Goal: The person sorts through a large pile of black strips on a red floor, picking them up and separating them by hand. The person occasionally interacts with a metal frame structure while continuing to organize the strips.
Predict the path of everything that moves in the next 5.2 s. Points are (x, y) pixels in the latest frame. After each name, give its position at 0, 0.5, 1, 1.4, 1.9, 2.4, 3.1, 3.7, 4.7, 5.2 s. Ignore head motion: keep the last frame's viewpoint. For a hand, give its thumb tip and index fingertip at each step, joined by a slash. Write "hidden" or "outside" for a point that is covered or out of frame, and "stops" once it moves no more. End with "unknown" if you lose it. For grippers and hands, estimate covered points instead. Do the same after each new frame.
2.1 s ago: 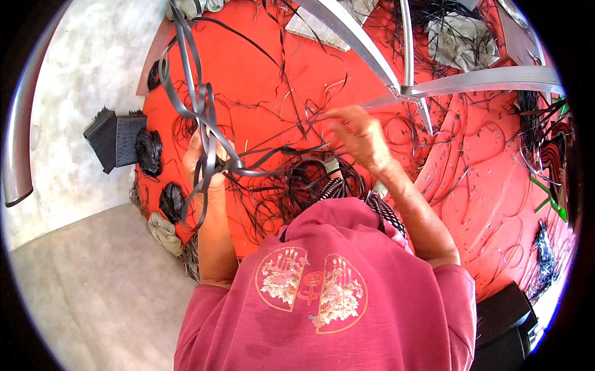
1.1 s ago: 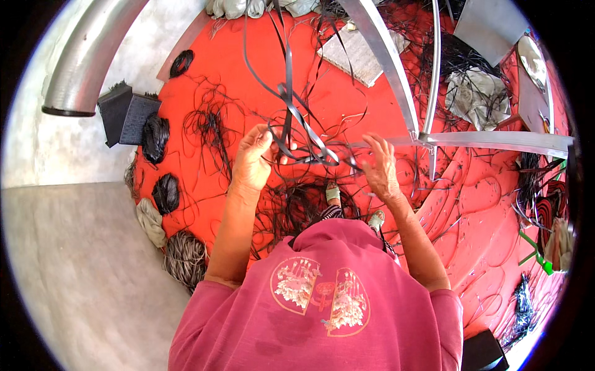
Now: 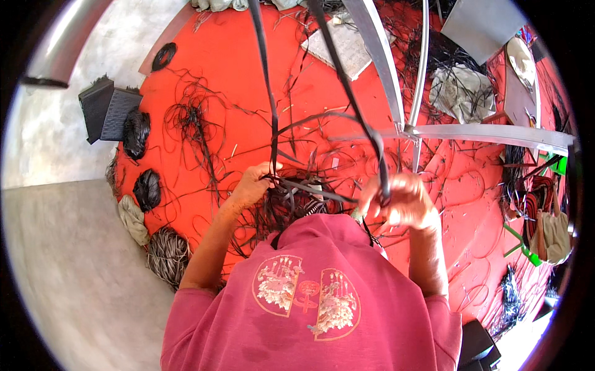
tangled bunch of black plastic strips: (311, 181) (261, 187) (243, 197) (225, 198) (268, 157) (268, 161) (281, 156) (316, 162) (284, 151) (287, 143)
left hand: (271, 181)/(281, 172) (256, 177)/(264, 191) (233, 213)/(252, 224) (165, 174)/(176, 168) (201, 133)/(217, 125) (214, 135)/(227, 133) (228, 140)/(247, 147) (316, 190)/(316, 184) (205, 115)/(218, 124) (217, 103)/(221, 110)
right hand: (386, 219)/(366, 199) (336, 220)/(332, 214) (321, 252)/(312, 245) (348, 236)/(349, 228) (413, 189)/(391, 197) (405, 201)/(401, 205) (417, 232)/(422, 222) (334, 169)/(332, 159) (379, 174)/(352, 164) (311, 176)/(310, 153)

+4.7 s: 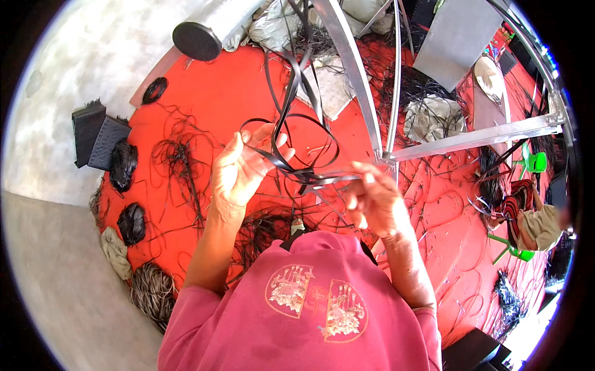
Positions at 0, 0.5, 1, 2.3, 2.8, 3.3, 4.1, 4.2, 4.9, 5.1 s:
tangled bunch of black plastic strips: (297, 162) (294, 162) (286, 155) (263, 156) (293, 148) (307, 162) (306, 153) (306, 152) (292, 149) (282, 145)
left hand: (233, 132)/(244, 141) (241, 125)/(247, 130) (230, 120)/(236, 123) (275, 182)/(273, 179) (239, 181)/(237, 181) (148, 201)/(155, 197) (287, 178)/(286, 165) (284, 175)/(285, 165) (255, 163)/(262, 169) (231, 155)/(239, 158)
right hand: (369, 175)/(347, 172) (311, 193)/(308, 174) (305, 191)/(313, 178) (275, 198)/(291, 182) (300, 181)/(296, 175) (362, 161)/(346, 162) (318, 151)/(301, 159) (313, 154)/(300, 158) (287, 176)/(290, 175) (319, 175)/(321, 175)

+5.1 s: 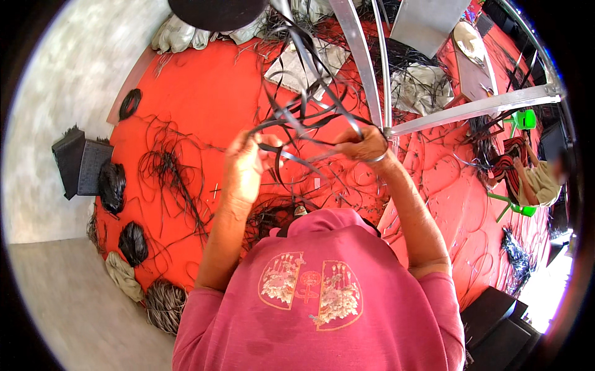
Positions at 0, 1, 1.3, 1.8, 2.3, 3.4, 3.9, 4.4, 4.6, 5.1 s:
tangled bunch of black plastic strips: (302, 121) (278, 95) (279, 88) (257, 104) (211, 118) (250, 106) (250, 106) (282, 91) (283, 106) (250, 142)
left hand: (250, 136)/(260, 139) (192, 108)/(203, 116) (201, 115)/(211, 123) (179, 141)/(188, 150) (100, 130)/(105, 139) (158, 117)/(165, 130) (143, 127)/(154, 136) (209, 127)/(213, 134) (206, 119)/(207, 117) (179, 129)/(176, 128)
right hand: (341, 148)/(341, 148) (411, 205)/(414, 200) (303, 158)/(294, 133) (248, 150)/(256, 133) (374, 169)/(376, 167) (253, 180)/(240, 150) (234, 190)/(230, 195) (356, 198)/(356, 209) (410, 207)/(409, 213) (457, 243)/(452, 250)

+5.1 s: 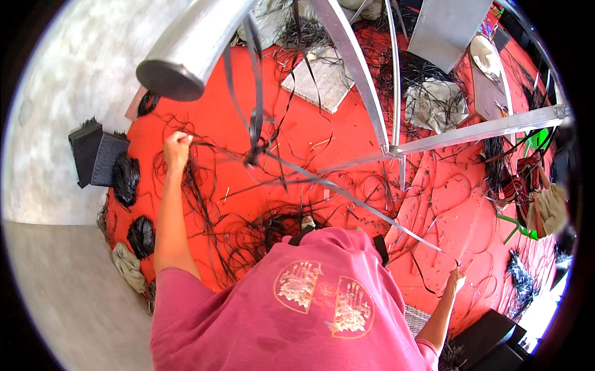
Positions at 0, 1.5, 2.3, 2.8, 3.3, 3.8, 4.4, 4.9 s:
tangled bunch of black plastic strips: (256, 153) (334, 166) (364, 164) (370, 165) (385, 132) (330, 182) (313, 165) (317, 79)
left hand: (189, 136)/(187, 135) (326, 169)/(335, 145) (292, 152)/(287, 147) (312, 126)/(310, 121) (292, 78)/(307, 79) (334, 187)/(412, 165) unknown
right hand: (457, 264)/(452, 271) (341, 175)/(339, 162) (405, 155)/(387, 169) (415, 168)/(413, 166) (426, 178)/(421, 174) (335, 209)/(323, 164) (377, 182)/(375, 202) (421, 173)/(421, 180)

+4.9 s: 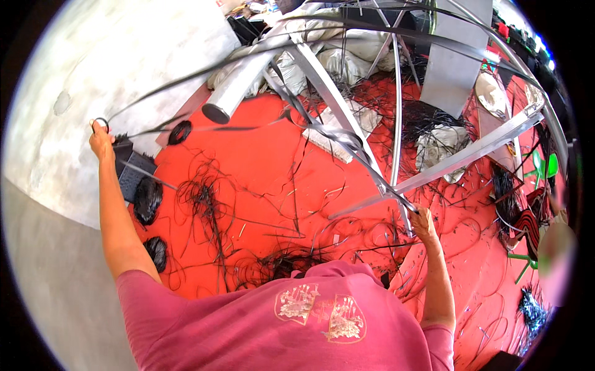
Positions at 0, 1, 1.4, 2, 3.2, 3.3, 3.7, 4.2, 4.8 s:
tangled bunch of black plastic strips: (311, 125) (350, 128) (351, 142) (300, 129) (268, 85) (274, 85) (304, 113) (315, 131) (335, 107)
left hand: (93, 120)/(108, 129) (254, 177)/(263, 160) (375, 162)/(378, 152) (243, 113)/(248, 100) (181, 43)/(183, 49) (195, 49)/(197, 54) (236, 88)/(240, 97) (248, 106)/(248, 113) (312, 123)/(299, 115)
right hand: (409, 207)/(411, 214) (458, 219)/(462, 233) (429, 244)/(431, 255) (441, 235)/(445, 245) (443, 255)/(444, 258) (454, 256)/(453, 262) (427, 266)/(428, 274) (403, 262)/(405, 273) (369, 272)/(372, 281)

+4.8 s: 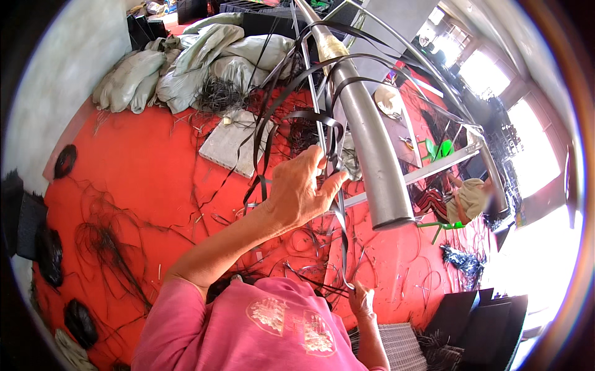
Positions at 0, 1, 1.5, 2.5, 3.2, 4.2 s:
tangled bunch of black plastic strips: (311, 144) (273, 164) (295, 161) (280, 170) (240, 147) (188, 198)
left hand: (344, 182)/(320, 169) (249, 147)/(254, 155) (280, 162)/(280, 149) (283, 182)/(286, 166) (214, 182)/(217, 182) (153, 218)/(162, 227)
right hand: (349, 285)/(355, 291) (324, 160)/(321, 166) (301, 177)/(293, 181) (279, 183)/(273, 188) (290, 100)/(279, 107) (298, 90)/(288, 84)

